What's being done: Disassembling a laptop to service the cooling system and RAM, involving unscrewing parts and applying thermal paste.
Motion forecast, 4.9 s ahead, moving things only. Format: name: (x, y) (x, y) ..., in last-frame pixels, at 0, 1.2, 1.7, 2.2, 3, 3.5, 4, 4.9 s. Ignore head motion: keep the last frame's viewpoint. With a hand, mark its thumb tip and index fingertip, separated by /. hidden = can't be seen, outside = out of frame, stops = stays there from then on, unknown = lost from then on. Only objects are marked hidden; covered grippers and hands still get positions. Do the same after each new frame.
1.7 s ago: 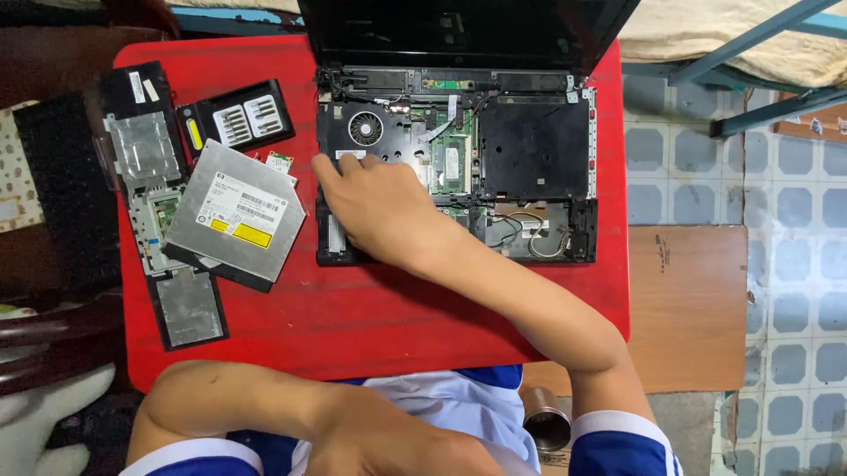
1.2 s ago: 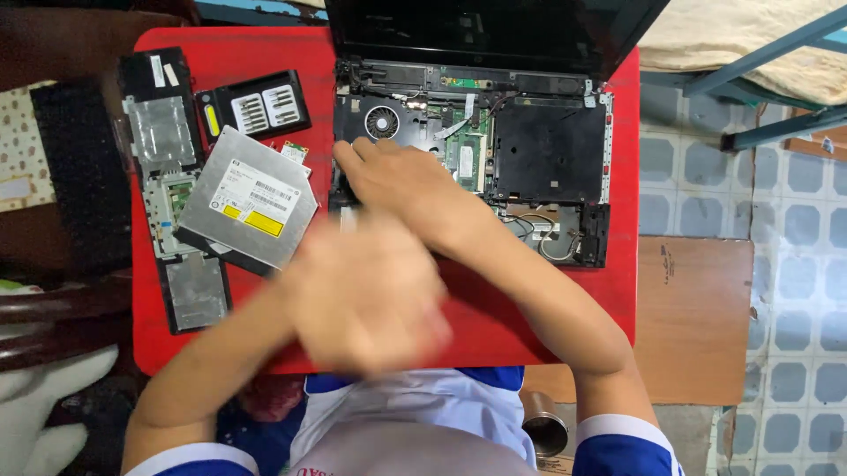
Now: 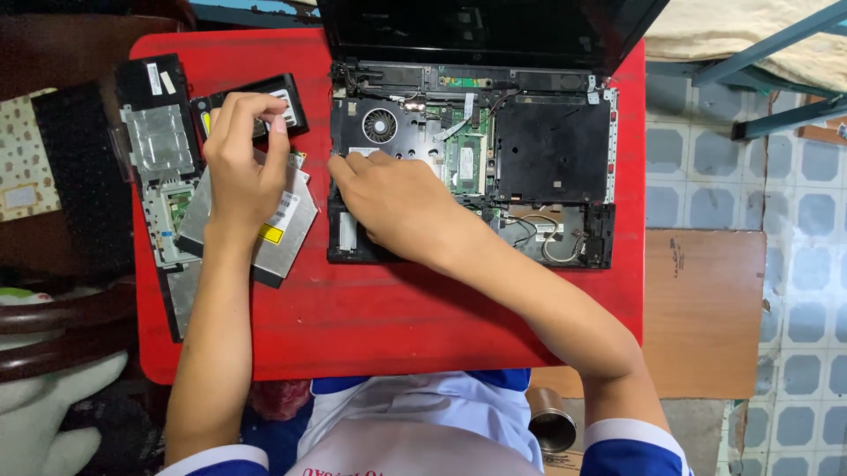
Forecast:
left hand: (279, 116)/(282, 110) (289, 127)/(299, 112) (303, 132)/(313, 116) (298, 131)/(310, 115) (289, 134)/(309, 115) (300, 133)/(315, 114) (319, 138)/(336, 120) (328, 148)/(341, 128)
right hand: (370, 195)/(355, 182) (373, 195)/(358, 172) (373, 193)/(361, 175) (374, 201)/(359, 178) (366, 204)/(356, 178) (371, 200)/(350, 169) (360, 198)/(354, 179) (365, 196)/(336, 175)

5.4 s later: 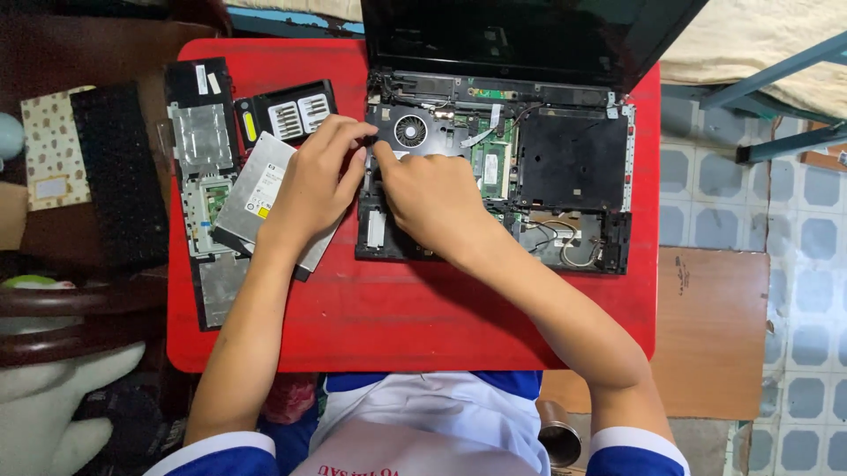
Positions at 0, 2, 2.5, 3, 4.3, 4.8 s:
left hand: (360, 149)/(377, 132) (356, 134)/(367, 128) (357, 138)/(366, 124) (363, 144)/(368, 126) (370, 154)/(373, 143) (354, 141)/(356, 129)

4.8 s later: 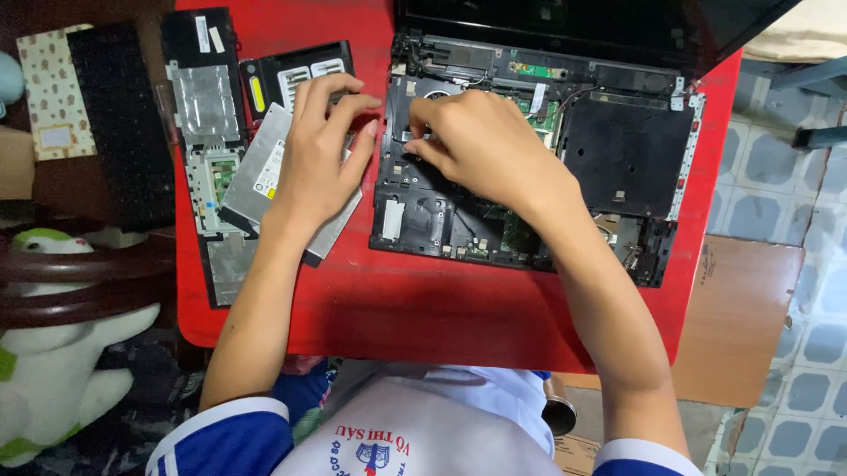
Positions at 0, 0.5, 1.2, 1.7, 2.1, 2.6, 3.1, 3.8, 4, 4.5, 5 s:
right hand: (415, 146)/(431, 139) (400, 142)/(433, 145) (406, 140)/(429, 141) (406, 142)/(427, 144) (417, 140)/(429, 144) (413, 145)/(423, 138) (426, 150)/(413, 141) (409, 139)/(407, 128) (428, 148)/(403, 127) (433, 152)/(421, 137) (423, 153)/(407, 136)

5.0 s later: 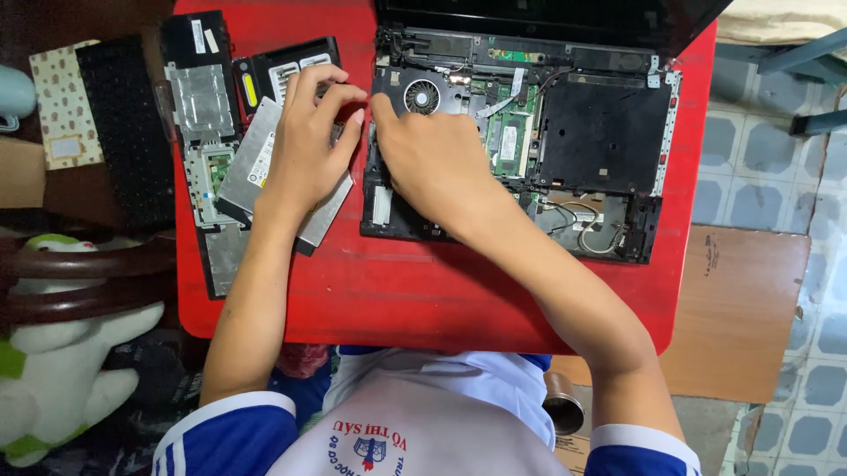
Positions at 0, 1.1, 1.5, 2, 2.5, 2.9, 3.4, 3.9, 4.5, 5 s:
left hand: (357, 112)/(361, 99) (359, 112)/(363, 101) (360, 114)/(363, 100) (363, 114)/(366, 100) (352, 109)/(367, 100) (354, 111)/(368, 100) (343, 107)/(366, 95) (355, 117)/(385, 105) (352, 108)/(371, 91) (365, 109)/(372, 90)
right hand: (411, 137)/(396, 121) (417, 145)/(408, 135) (405, 142)/(390, 135) (407, 132)/(415, 129) (412, 145)/(399, 134) (411, 146)/(394, 130) (418, 136)/(404, 96) (428, 152)/(419, 140) (409, 144)/(390, 123) (444, 122)/(431, 102)

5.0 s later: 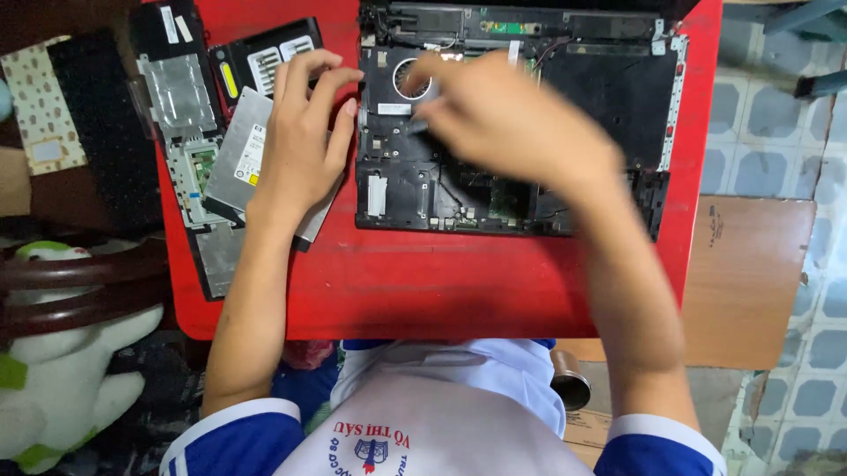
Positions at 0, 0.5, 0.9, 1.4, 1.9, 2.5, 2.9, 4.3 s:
white pen-shaped screwdriver: hidden (692, 75) (686, 69) (698, 66) (652, 87) (613, 103) (602, 95) (578, 111)
left hand: (349, 98)/(355, 76) (401, 139)/(398, 135) (403, 136)/(395, 128) (389, 121)/(382, 108) (386, 118)/(384, 105) (382, 111)/(382, 98) (374, 102)/(378, 93) (370, 101)/(375, 90)
right hand: (434, 107)/(420, 86) (718, 24)/(709, 44) (676, 46)/(684, 44) (683, 41)/(686, 51) (631, 70)/(638, 82) (584, 89)/(598, 103) (584, 87)/(581, 79) (562, 101)/(560, 108)

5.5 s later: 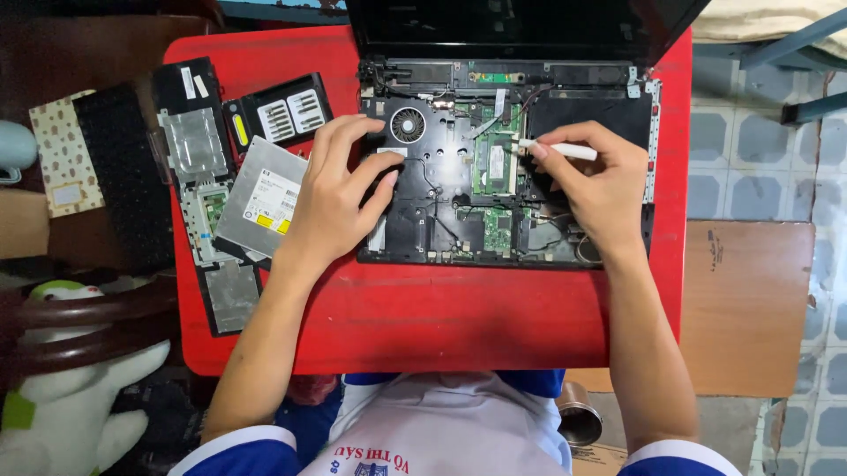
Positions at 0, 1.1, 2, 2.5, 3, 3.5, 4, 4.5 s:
white pen-shaped screwdriver: (557, 148) (538, 175) (547, 175) (561, 157) (552, 153) (544, 158) (566, 147) (551, 151)
left hand: (393, 167)/(400, 158) (482, 200)/(484, 144) (471, 192)/(472, 160) (493, 199)/(497, 143) (498, 197)/(498, 134) (504, 208)/(495, 136) (425, 210)/(386, 122) (465, 190)/(446, 116)
right hand: (536, 146)/(542, 141) (510, 161)/(528, 178) (518, 158)/(534, 173) (540, 142)/(550, 152) (537, 141)/(544, 152) (536, 141)/(540, 143) (556, 125)/(552, 123) (544, 132)/(544, 132)

